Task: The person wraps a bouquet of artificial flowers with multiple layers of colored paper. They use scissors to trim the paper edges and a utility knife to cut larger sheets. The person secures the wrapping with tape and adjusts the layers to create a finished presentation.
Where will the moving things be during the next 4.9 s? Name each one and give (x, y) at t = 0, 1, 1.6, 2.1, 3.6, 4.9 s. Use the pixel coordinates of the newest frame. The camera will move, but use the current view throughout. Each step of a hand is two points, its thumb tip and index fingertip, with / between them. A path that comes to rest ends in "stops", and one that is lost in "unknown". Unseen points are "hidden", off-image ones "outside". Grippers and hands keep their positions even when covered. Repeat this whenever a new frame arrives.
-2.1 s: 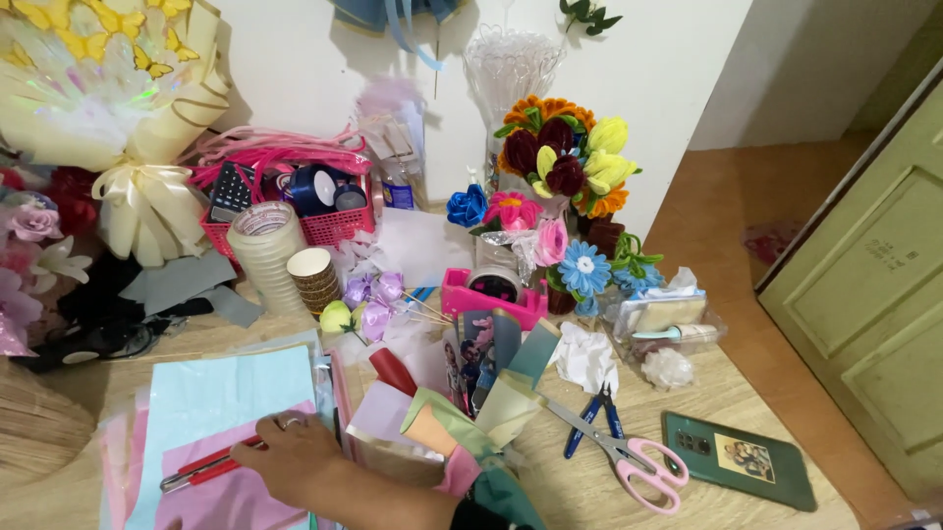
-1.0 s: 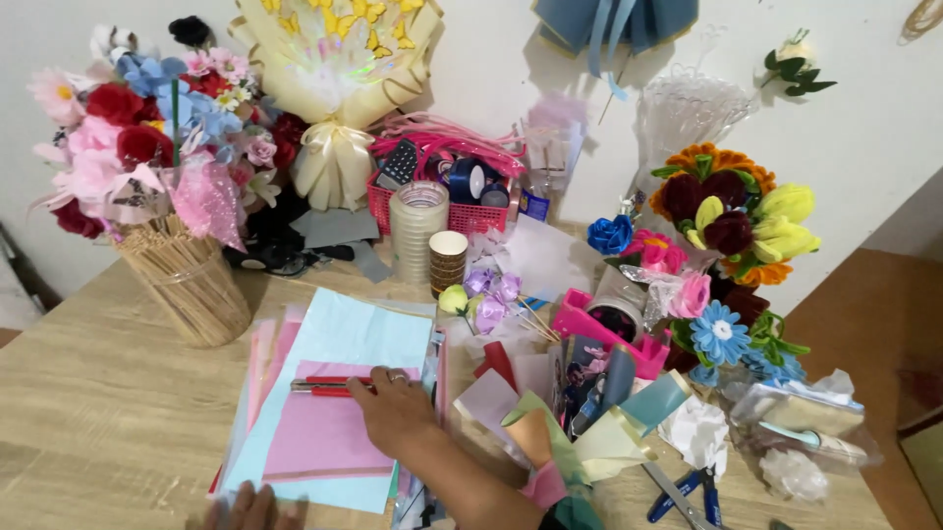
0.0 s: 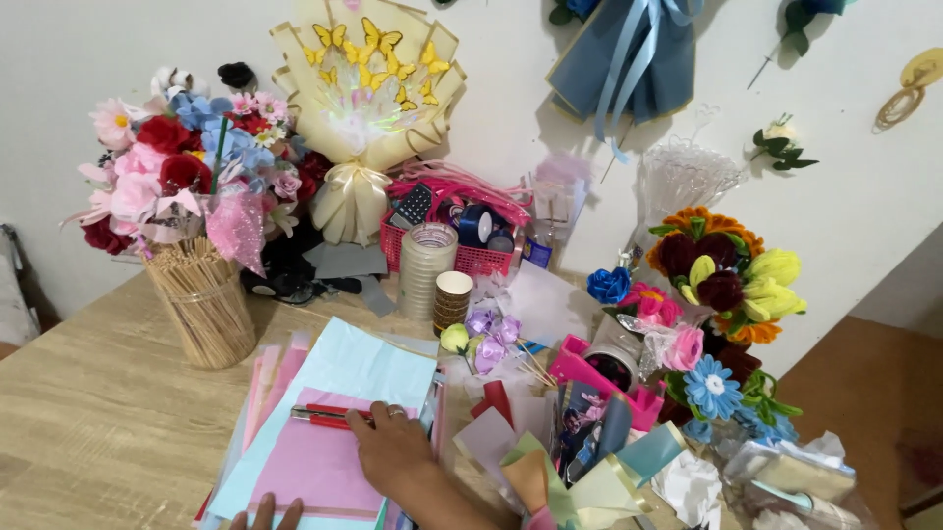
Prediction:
red utility knife: (333, 417) (335, 411) (333, 412) (335, 411) (322, 422) (353, 399)
right hand: (364, 438)/(352, 414) (363, 433)/(353, 408) (370, 435)/(352, 408) (367, 425)/(358, 406) (348, 437)/(342, 426) (397, 417)/(370, 404)

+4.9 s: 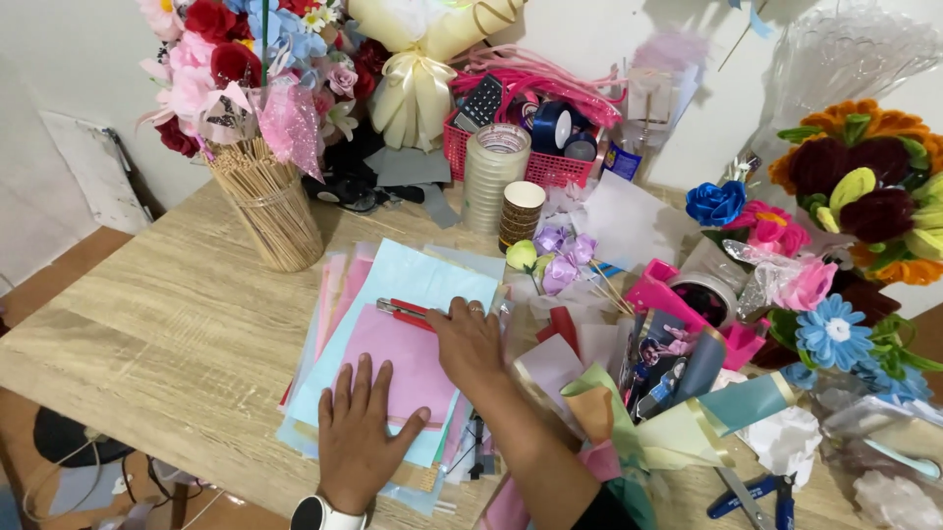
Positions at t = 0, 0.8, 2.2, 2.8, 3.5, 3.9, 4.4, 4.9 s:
red utility knife: (417, 315) (419, 308) (407, 323) (415, 321) (415, 325) (415, 325) (415, 325) (395, 338)
left hand: (424, 413)/(387, 362) (401, 399)/(376, 368) (393, 385)/(392, 362) (428, 339)/(413, 310) (329, 313)/(317, 306) (358, 327)/(339, 294) (353, 338)/(337, 292) (418, 391)/(388, 359)
right hand: (461, 335)/(434, 320) (448, 323)/(437, 312) (440, 339)/(426, 330) (433, 340)/(424, 331) (491, 354)/(492, 347) (482, 370)/(473, 367) (490, 349)/(481, 354) (427, 354)/(423, 346)

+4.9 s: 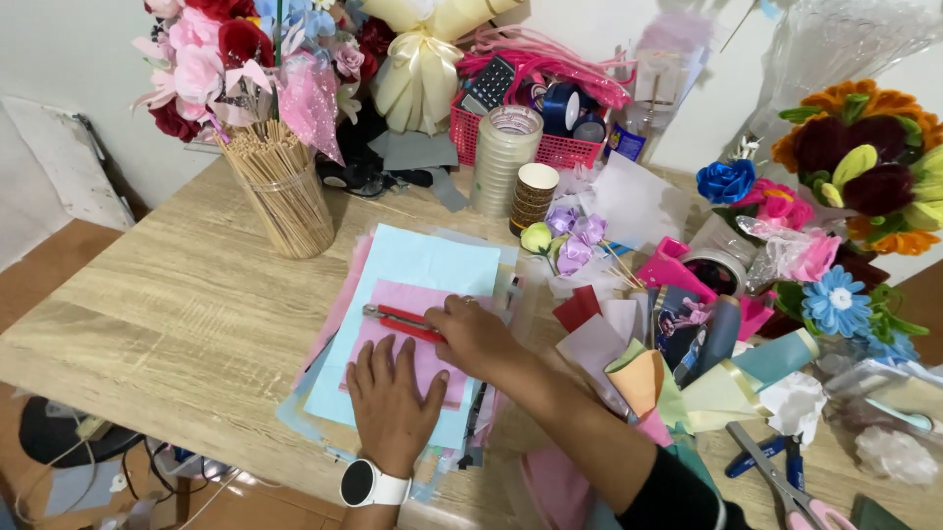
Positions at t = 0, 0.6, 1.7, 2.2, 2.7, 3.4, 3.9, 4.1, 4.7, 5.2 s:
red utility knife: (413, 324) (422, 293) (428, 311) stops
bouquet wrapped in multicolored paper: (670, 389) (670, 389) (673, 414) (682, 396) (666, 393) (656, 394) (662, 393) stops
pink wrapping paper piece: (560, 483) (560, 483) (617, 449) (618, 434) (613, 443) (593, 458) (583, 470) stops
left hand: (440, 374)/(408, 345) (442, 376)/(404, 355) (627, 454)/(631, 435) (658, 416)/(656, 413) (661, 415)/(651, 414) (647, 407)/(641, 415) (651, 411)/(645, 415) (652, 411)/(647, 415) (650, 410)/(646, 415) (643, 403)/(646, 413)
right hand: (445, 339)/(440, 331) (459, 302)/(442, 300) (690, 429)/(675, 431) (688, 434)/(685, 433) (666, 432)/(672, 434) (666, 432)/(663, 434) (670, 432)/(665, 437) (672, 432)/(669, 439) (683, 439)/(676, 443) (687, 438)/(682, 445)

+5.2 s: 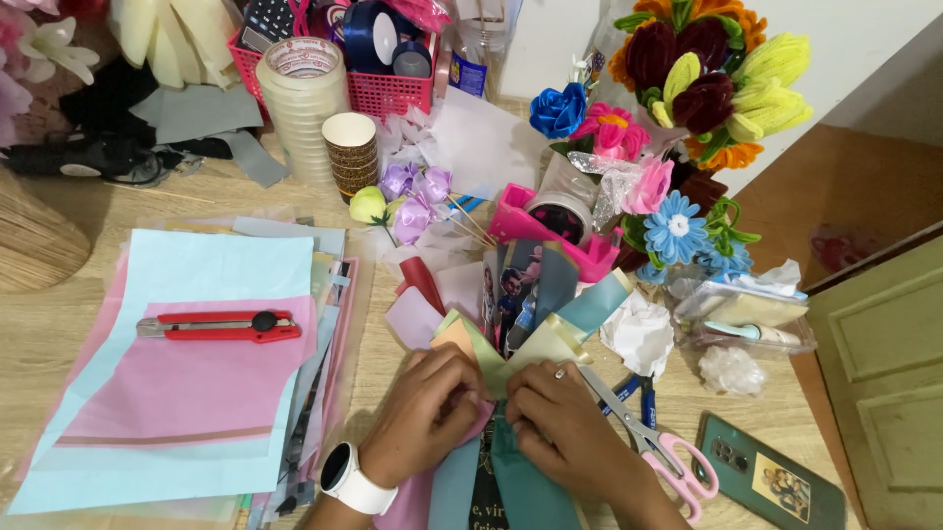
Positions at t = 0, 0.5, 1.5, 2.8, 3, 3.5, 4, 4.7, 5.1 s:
pink wrapping paper piece: (423, 477) (424, 473) (420, 455) (414, 426) (415, 421) (433, 463) (411, 436) stops
left hand: (471, 392)/(475, 403) (502, 442)/(460, 420) (458, 393)/(447, 403) (424, 363)/(411, 378) (423, 358)/(414, 374) (467, 449)/(447, 410) (438, 393)/(459, 351) (442, 390)/(453, 365) (442, 395)/(459, 358)
right hand: (521, 419)/(517, 427) (500, 417)/(513, 421) (503, 416)/(524, 420) (514, 415)/(505, 419) (511, 414)/(501, 411) (475, 393)/(468, 399) (472, 397)/(459, 392) (470, 401)/(464, 404) (471, 402)/(467, 405)

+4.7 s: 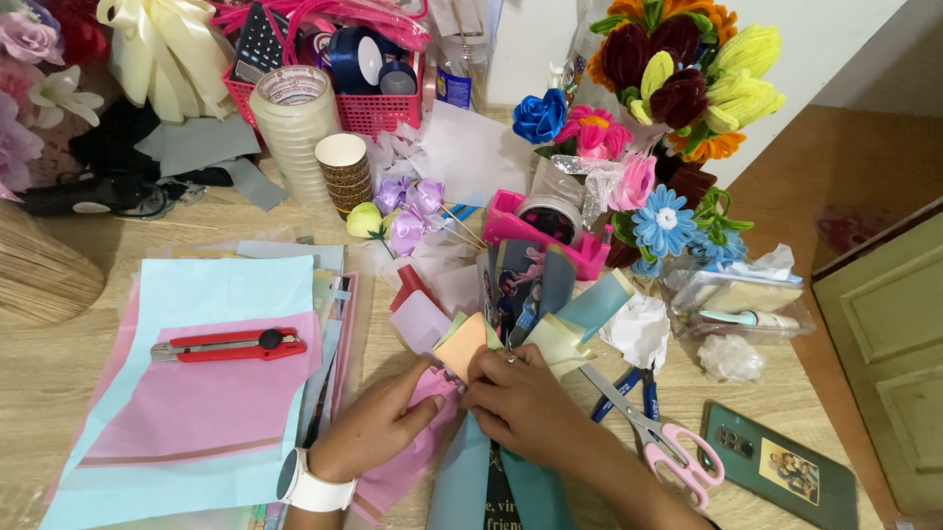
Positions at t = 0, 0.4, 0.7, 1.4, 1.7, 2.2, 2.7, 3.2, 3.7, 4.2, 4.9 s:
pink wrapping paper piece: (413, 446) (412, 446) (409, 445) (407, 448) (398, 448) (420, 443) (430, 445) (426, 446) (394, 398) (374, 368) (406, 369)
left hand: (445, 396)/(455, 371) (444, 401)/(460, 364) (439, 408)/(460, 373) (435, 418)/(456, 376) (428, 418)/(449, 365) (436, 404)/(434, 343) (445, 410)/(440, 346) (440, 419)/(446, 352) unknown
right hand: (473, 406)/(468, 409) (474, 406)/(470, 409) (475, 407)/(470, 411) (472, 409)/(468, 415) (475, 409)/(469, 415) (479, 395)/(458, 392) (472, 404)/(463, 393) (470, 407)/(465, 400) (471, 400)/(466, 404) (609, 337)/(602, 330) (755, 317)/(748, 325)

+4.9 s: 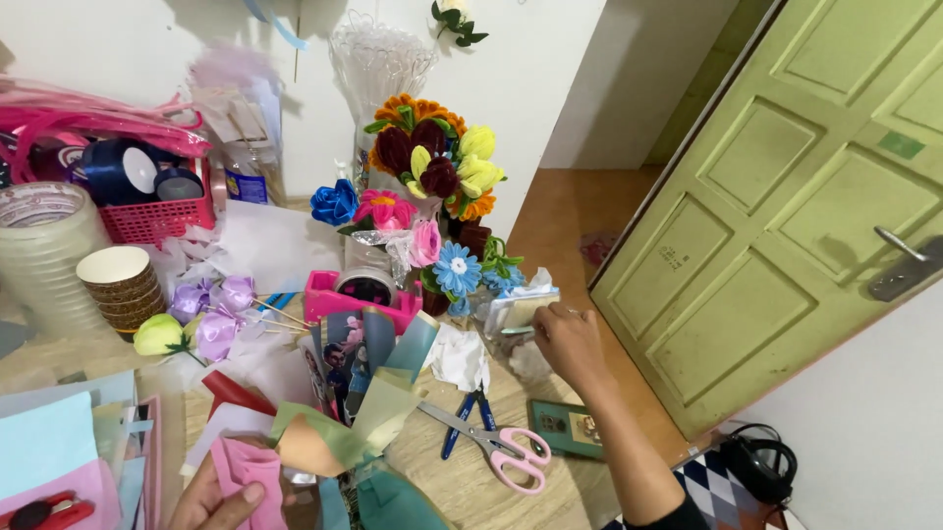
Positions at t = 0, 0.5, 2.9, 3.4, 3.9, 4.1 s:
pink wrapping paper piece: (250, 483) (258, 478) hidden hidden (261, 471) (276, 491)
crumpled wad of clear tape: (529, 359) (523, 359) (523, 346) (531, 352) (535, 353) (458, 348)
right hand: (539, 326)/(538, 334) (548, 370)/(535, 356) (512, 340)/(502, 338) (547, 357)/(526, 346) (558, 344)/(537, 331) (496, 348)/(484, 342)

